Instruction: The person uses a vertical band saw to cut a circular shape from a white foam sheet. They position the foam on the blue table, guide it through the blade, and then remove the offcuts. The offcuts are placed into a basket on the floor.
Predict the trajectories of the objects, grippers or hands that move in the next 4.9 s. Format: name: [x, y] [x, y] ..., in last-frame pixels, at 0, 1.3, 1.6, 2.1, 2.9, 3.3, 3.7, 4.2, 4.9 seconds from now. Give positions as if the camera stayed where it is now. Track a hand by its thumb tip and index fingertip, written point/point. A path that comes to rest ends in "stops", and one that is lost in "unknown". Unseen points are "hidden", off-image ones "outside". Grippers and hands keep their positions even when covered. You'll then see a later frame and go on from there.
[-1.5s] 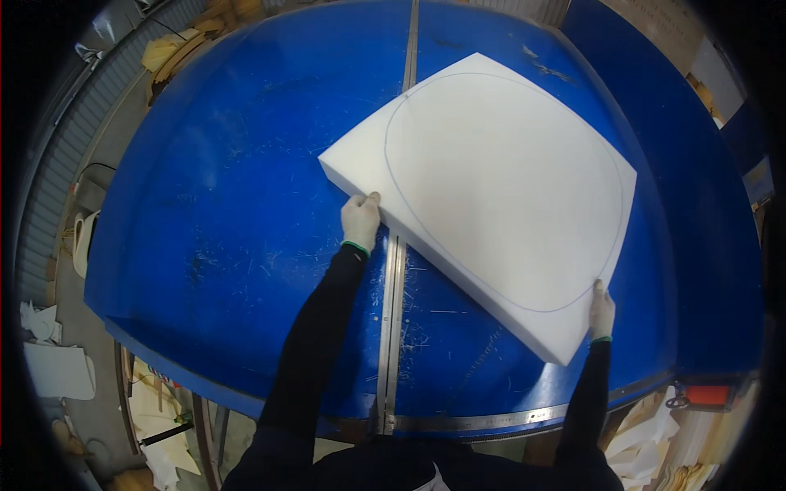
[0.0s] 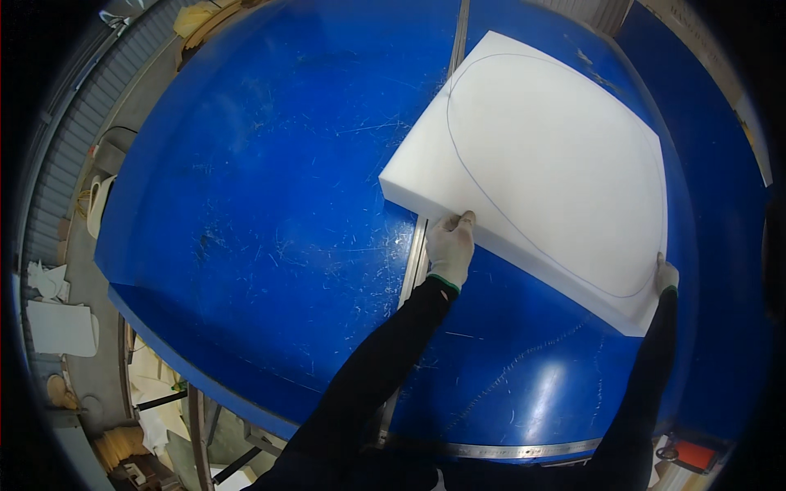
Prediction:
white foam sheet with drawn outline: [553, 169] [550, 186] [554, 191] [555, 195] stops
left hand: [469, 212]/[472, 223] [441, 186]/[445, 197] [432, 173]/[434, 183] [426, 155]/[426, 164] [481, 207]/[434, 197] [486, 222]/[439, 199] [484, 218]/[438, 195] [474, 206]/[429, 187] [466, 186]/[426, 183]
right hand: [656, 256]/[659, 261] [646, 289]/[640, 305] [639, 301]/[632, 321] [625, 317]/[618, 337] [667, 291]/[662, 302] [653, 270]/[642, 283] [651, 276]/[641, 291] [647, 285]/[637, 300] [640, 296]/[628, 310]

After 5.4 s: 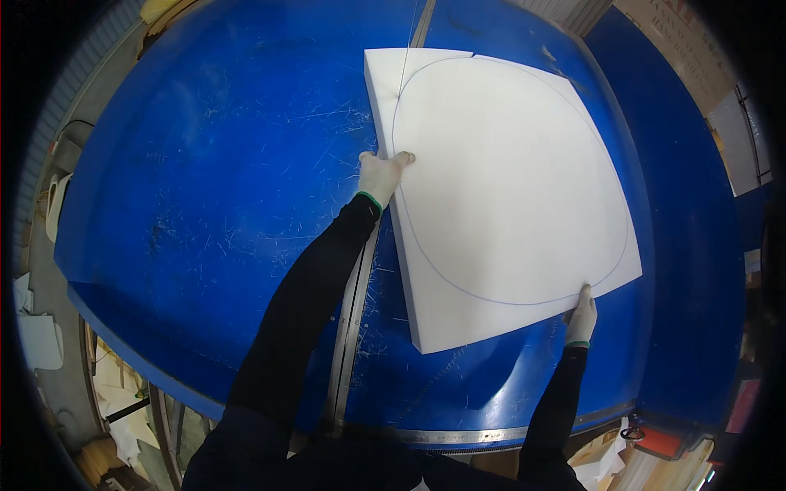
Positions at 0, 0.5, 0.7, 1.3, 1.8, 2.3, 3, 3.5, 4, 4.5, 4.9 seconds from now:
left hand: [408, 157]/[370, 160] [405, 142]/[372, 151] [402, 137]/[367, 148] [411, 202]/[385, 197] [405, 185]/[382, 182] [401, 169]/[381, 173] [400, 153]/[390, 166] [438, 271]/[411, 268] [424, 252]/[419, 255] [417, 243]/[413, 248] [411, 233]/[408, 236]
right hand: [590, 282]/[575, 297] [582, 288]/[565, 302] [581, 288]/[563, 306] [597, 282]/[584, 292] [592, 285]/[578, 297] [587, 287]/[572, 298] [580, 288]/[564, 298] [622, 297]/[624, 312] [621, 287]/[620, 296] [617, 289]/[615, 297] [614, 291]/[611, 300]

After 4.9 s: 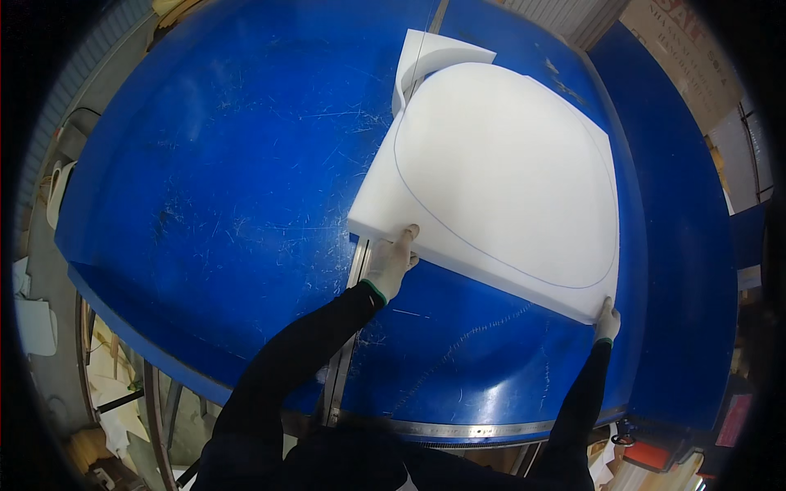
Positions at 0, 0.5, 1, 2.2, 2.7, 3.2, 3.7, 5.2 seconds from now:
white foam sheet with drawn outline: [502, 173] [508, 172] [513, 169] [516, 171] [514, 179] [515, 187] [517, 198] [509, 219]
left hand: [418, 227]/[416, 232] [419, 217]/[416, 218] [416, 205]/[417, 212] [410, 178]/[411, 191] [402, 168]/[402, 185] [396, 158]/[397, 181] [392, 146]/[391, 168] [426, 213]/[388, 183]
right hand: [612, 298]/[609, 308] [611, 301]/[609, 310] [609, 302]/[605, 311] [598, 316]/[594, 326] [587, 330]/[581, 338] [572, 346]/[564, 356] [550, 365]/[542, 375] [580, 327]/[568, 337]

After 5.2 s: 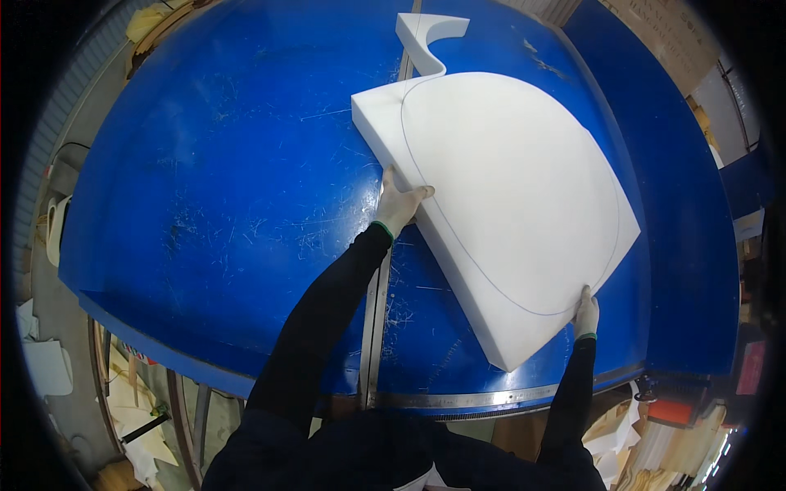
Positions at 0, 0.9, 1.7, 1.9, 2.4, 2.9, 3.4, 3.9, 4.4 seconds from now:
left hand: [431, 192]/[390, 171] [421, 182]/[384, 164] [409, 165]/[372, 154] [409, 162]/[372, 153] [404, 151]/[368, 145] [400, 141]/[366, 137] [414, 188]/[380, 177] [413, 191]/[389, 176] [408, 180]/[383, 170]
right hand: [587, 285]/[578, 296] [578, 295]/[568, 302] [563, 303]/[552, 308] [560, 304]/[549, 310] [549, 306]/[537, 314] [538, 306]/[527, 318] [574, 302]/[558, 315] [567, 294]/[554, 294] [562, 289]/[549, 292]

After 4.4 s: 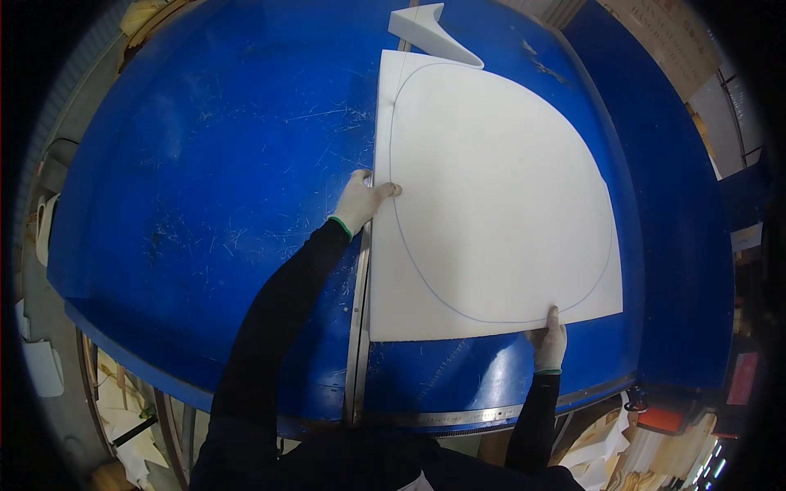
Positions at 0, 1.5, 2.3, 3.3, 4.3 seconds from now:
white foam sheet with drawn outline: [495, 191] [493, 168] stops
left hand: [398, 190]/[371, 176] [395, 147]/[360, 145] [414, 173]/[385, 147] [400, 244]/[399, 252] [393, 231]/[395, 243]
right hand: [557, 306]/[543, 308] [549, 279]/[536, 279] [560, 279]/[543, 298] [594, 282]/[579, 283] [590, 285]/[576, 285]

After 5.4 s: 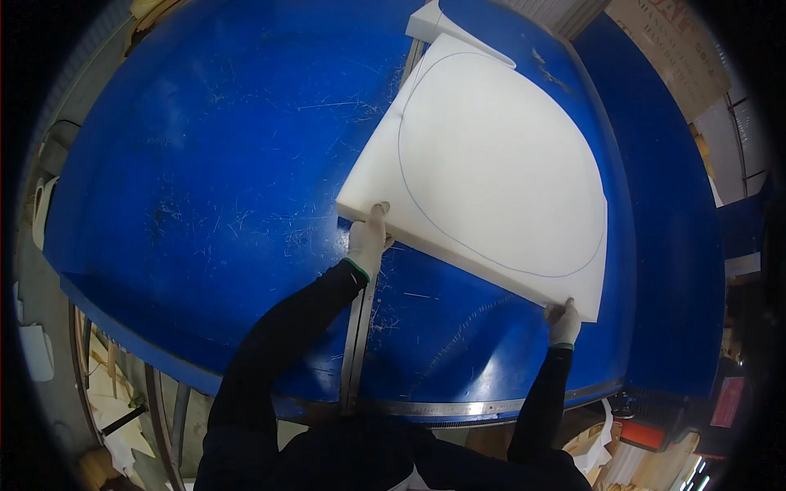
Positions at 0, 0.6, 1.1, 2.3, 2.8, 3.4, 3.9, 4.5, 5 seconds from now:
white foam sheet with drawn outline: [494, 166] [498, 167] [498, 169] [501, 174] [508, 180] [502, 180] [502, 183] [502, 191] [503, 197]
left hand: [385, 204]/[387, 218] [381, 187]/[384, 206] [378, 171]/[380, 189] [373, 141]/[374, 165] [369, 155]/[352, 151] [364, 147]/[348, 139] [364, 137]/[349, 130] [364, 125]/[359, 115] [371, 110]/[371, 102]
right hand: [573, 297]/[560, 298] [567, 302]/[555, 302] [560, 307]/[548, 308] [537, 317]/[524, 321] [601, 306]/[592, 321] [581, 305]/[574, 314] [574, 314]/[567, 323] [559, 333]/[554, 342] [538, 351]/[532, 358]

